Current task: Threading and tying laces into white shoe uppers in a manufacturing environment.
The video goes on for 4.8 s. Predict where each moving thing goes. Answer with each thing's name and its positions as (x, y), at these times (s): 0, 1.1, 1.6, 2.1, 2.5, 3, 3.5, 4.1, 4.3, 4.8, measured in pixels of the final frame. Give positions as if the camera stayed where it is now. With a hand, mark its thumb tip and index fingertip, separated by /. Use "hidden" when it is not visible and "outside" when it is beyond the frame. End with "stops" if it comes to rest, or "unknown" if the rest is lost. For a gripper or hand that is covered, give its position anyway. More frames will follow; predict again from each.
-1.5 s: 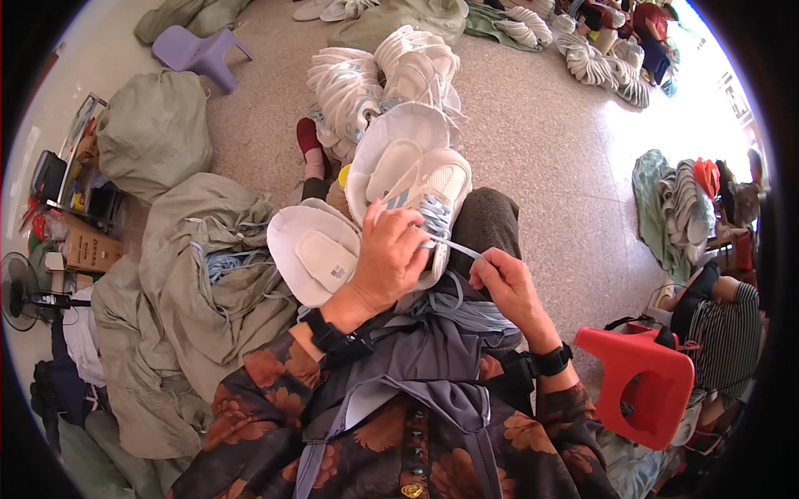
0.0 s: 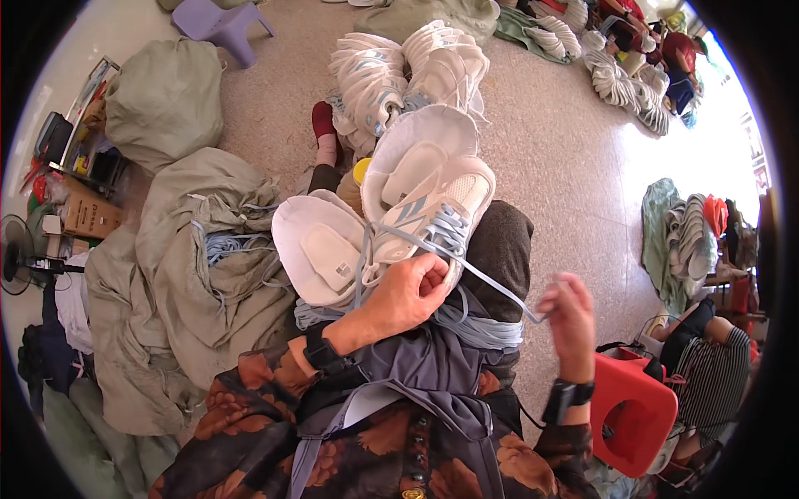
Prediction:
left hand: (449, 285)/(446, 280) (448, 288)/(445, 280) (434, 275)/(445, 262) (444, 269)/(451, 251) (444, 259)/(441, 252) (440, 253)/(445, 248) (444, 270)/(440, 260) (435, 268)/(432, 260) (452, 269)/(450, 260) (479, 255)/(486, 251)
right hand: (557, 285)/(555, 274) (463, 278)/(466, 274) (450, 278)/(461, 274) (445, 285)/(458, 291) (445, 284)/(457, 288) (445, 285)/(457, 289) (442, 285)/(452, 288) stops

